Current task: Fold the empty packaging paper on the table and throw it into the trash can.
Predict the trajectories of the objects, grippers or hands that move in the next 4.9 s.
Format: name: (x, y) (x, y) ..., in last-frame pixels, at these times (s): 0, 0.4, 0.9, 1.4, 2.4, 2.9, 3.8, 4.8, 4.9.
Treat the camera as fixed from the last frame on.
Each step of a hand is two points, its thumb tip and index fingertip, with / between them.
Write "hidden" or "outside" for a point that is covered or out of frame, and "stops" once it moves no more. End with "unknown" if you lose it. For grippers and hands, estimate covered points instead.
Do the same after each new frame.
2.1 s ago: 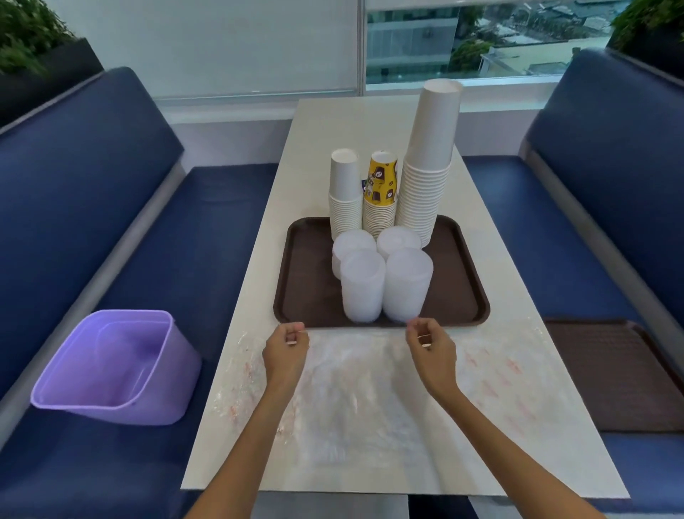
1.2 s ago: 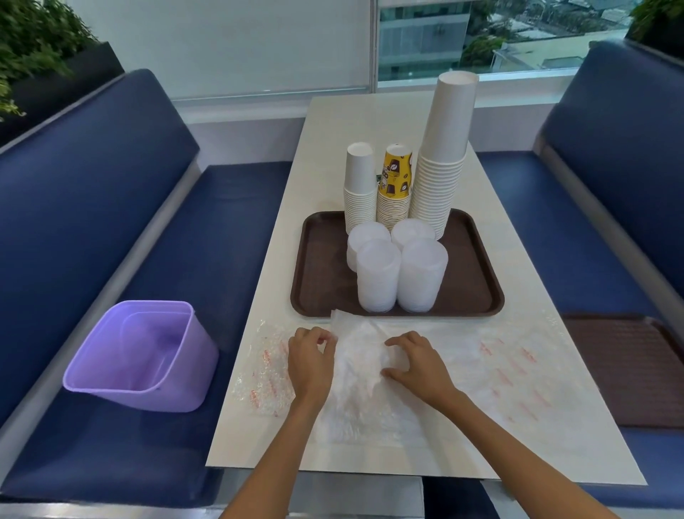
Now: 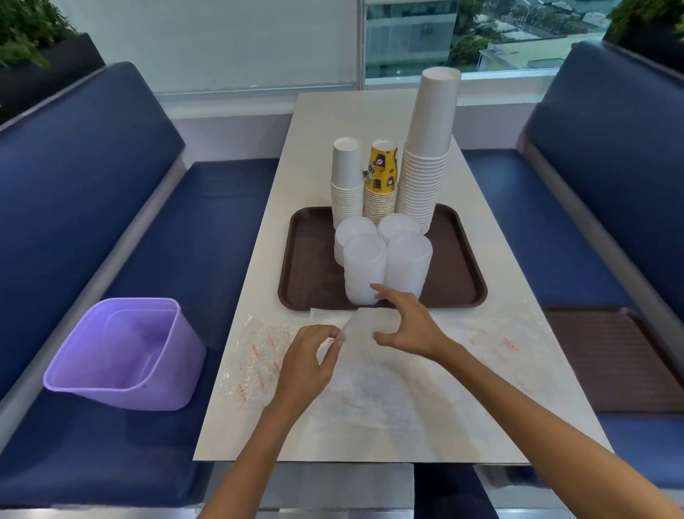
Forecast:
white translucent packaging sheet: (369, 369) (372, 346) (399, 309) (407, 331) (415, 281) (407, 309) (409, 304) (407, 321) (403, 313)
left hand: (340, 338)/(344, 335) (344, 336)/(329, 319) (366, 337)/(365, 328) (358, 320)/(364, 319) (338, 224)/(342, 225) (347, 243)/(337, 241) (341, 301)/(346, 295) (326, 255)/(343, 261) (362, 275)/(360, 279)
right hand: (371, 334)/(369, 288) (395, 316)/(395, 316) (436, 273)/(437, 280) (471, 313)/(458, 316) (490, 221)/(479, 243) (440, 297)/(427, 298) (459, 313)/(450, 307) (397, 310)/(388, 305) (393, 302)/(385, 292)

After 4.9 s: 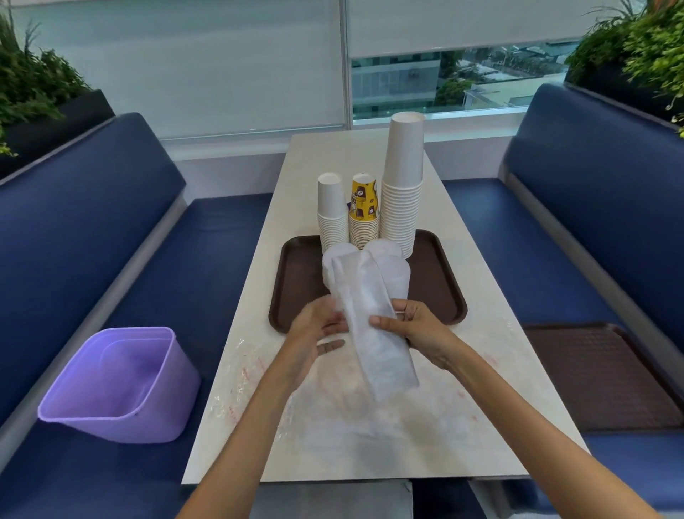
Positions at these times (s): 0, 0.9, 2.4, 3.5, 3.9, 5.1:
white translucent packaging sheet: (374, 326) (357, 348) (183, 329) (133, 358) hidden hidden
white translucent packaging sheet: (361, 405) (361, 405) (361, 405) (361, 405) (361, 405) (353, 330)
left hand: (339, 294)/(340, 299) (325, 334)/(339, 335) (185, 353)/(189, 340) (209, 326)/(211, 313) (303, 352)/(295, 345) (273, 244)/(304, 252)
right hand: (369, 319)/(362, 310) (369, 306)/(355, 310) (211, 334)/(220, 315) (236, 335)/(229, 331) (352, 345)/(345, 338) (375, 311)/(375, 311)

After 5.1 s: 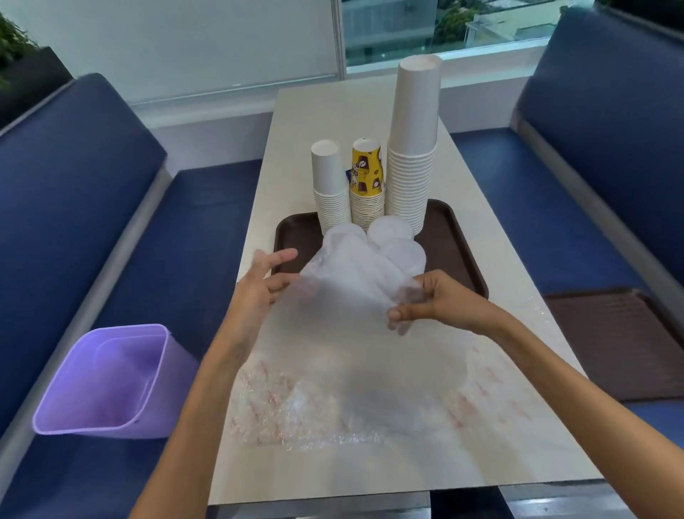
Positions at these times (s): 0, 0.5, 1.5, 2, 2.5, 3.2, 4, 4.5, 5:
white translucent packaging sheet: (363, 332) (392, 307) (389, 306) (395, 288) (383, 306) (387, 312) (389, 319) (373, 304) (384, 289)
left hand: (260, 246)/(301, 250) (368, 318)/(369, 312) (312, 271)/(317, 276) (311, 227)/(314, 230) (319, 263)/(312, 262) (333, 311)/(338, 299) (336, 301)/(323, 266) (358, 264)/(367, 221) (375, 288)/(371, 278)
right hand: (390, 317)/(390, 317) (430, 259)/(420, 264) (462, 249)/(470, 269) (491, 205)/(469, 232) (431, 298)/(418, 290) (448, 311)/(436, 304) (469, 337)/(447, 302) (375, 307)/(362, 289) (384, 281)/(376, 265)

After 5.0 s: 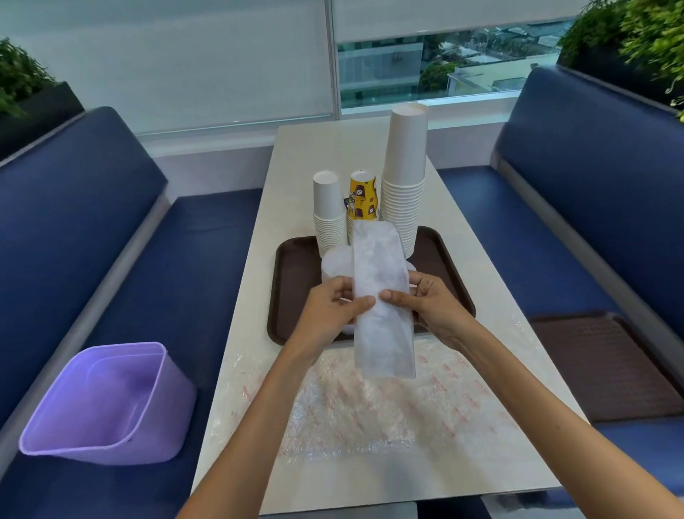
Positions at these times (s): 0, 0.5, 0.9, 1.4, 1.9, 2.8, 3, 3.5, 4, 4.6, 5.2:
white translucent packaging sheet: (382, 300) (377, 304) (374, 325) (368, 328) (328, 340) (148, 374) (119, 386) (140, 392) (140, 392) hidden hidden
left hand: (373, 299)/(370, 290) (357, 295)/(365, 286) (349, 301)/(363, 302) (332, 307)/(339, 294) (322, 343)/(314, 330) (145, 389)/(151, 375) (115, 391)/(121, 387) (130, 381)/(127, 376) (265, 352)/(263, 340) (323, 372)/(300, 362) (336, 374)/(331, 371)
right hand: (381, 293)/(374, 278) (393, 294)/(378, 291) (394, 287)/(386, 287) (372, 297)/(365, 295) (330, 338)/(328, 325) (177, 362)/(183, 344) (173, 360)/(177, 349) (192, 349)/(185, 341) (298, 347)/(290, 339) (387, 372)/(379, 358) (360, 369)/(357, 334)

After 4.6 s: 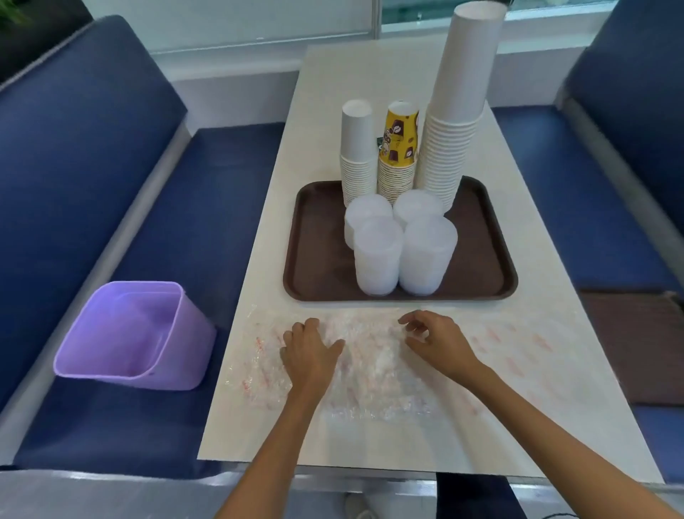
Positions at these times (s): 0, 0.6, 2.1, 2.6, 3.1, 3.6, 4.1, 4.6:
clear crinkled plastic wrapper: (372, 369) (371, 364) (349, 264) (391, 279) (378, 261) (377, 246) (381, 257) (388, 268)
left hand: (339, 332)/(315, 318) (352, 336)/(347, 335) (244, 262)/(295, 259) (349, 281)/(356, 280) (312, 231)/(316, 232) (310, 190)/(314, 195) (329, 221)/(307, 210) (346, 268)/(347, 256)
right hand: (408, 339)/(400, 323) (379, 334)/(379, 296) (397, 255)/(387, 257) (440, 232)/(431, 228) (434, 215)/(436, 222) (441, 199)/(440, 190) (414, 259)/(406, 250) (423, 271)/(409, 260)

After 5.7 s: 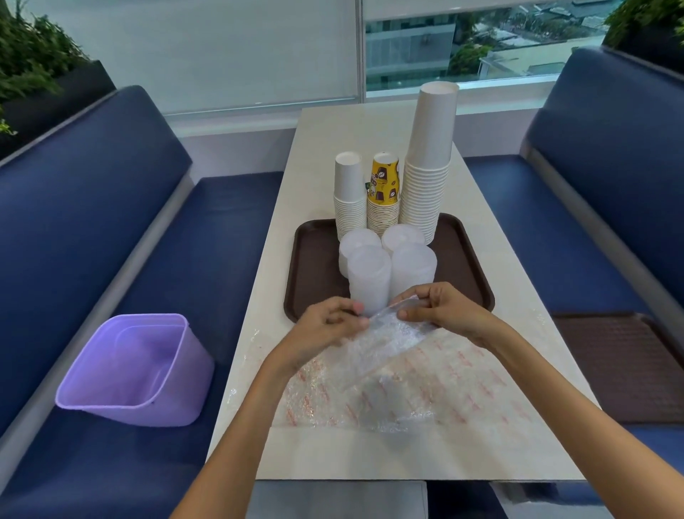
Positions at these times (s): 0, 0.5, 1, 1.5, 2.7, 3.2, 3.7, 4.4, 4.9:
clear crinkled plastic wrapper: (379, 340) (339, 341) (233, 319) (126, 341) (154, 360) hidden hidden hidden hidden
clear crinkled plastic wrapper: (374, 394) (374, 394) (374, 394) (374, 394) (374, 394) (374, 394) (352, 371) (368, 356) (366, 318)
left hand: (366, 318)/(365, 308) (333, 362)/(334, 359) (238, 325)/(236, 314) (119, 350)/(120, 351) (304, 346)/(296, 335) (335, 363)/(313, 351) (336, 358)/(333, 356) (343, 357)/(334, 341) (352, 333)/(351, 331)
right hand: (395, 314)/(388, 306) (354, 312)/(357, 314) (245, 300)/(245, 300) (182, 330)/(188, 325) (339, 342)/(334, 332) (370, 359)/(364, 347) (370, 356)/(366, 337) (376, 340)/(379, 340) (396, 284)/(392, 290)

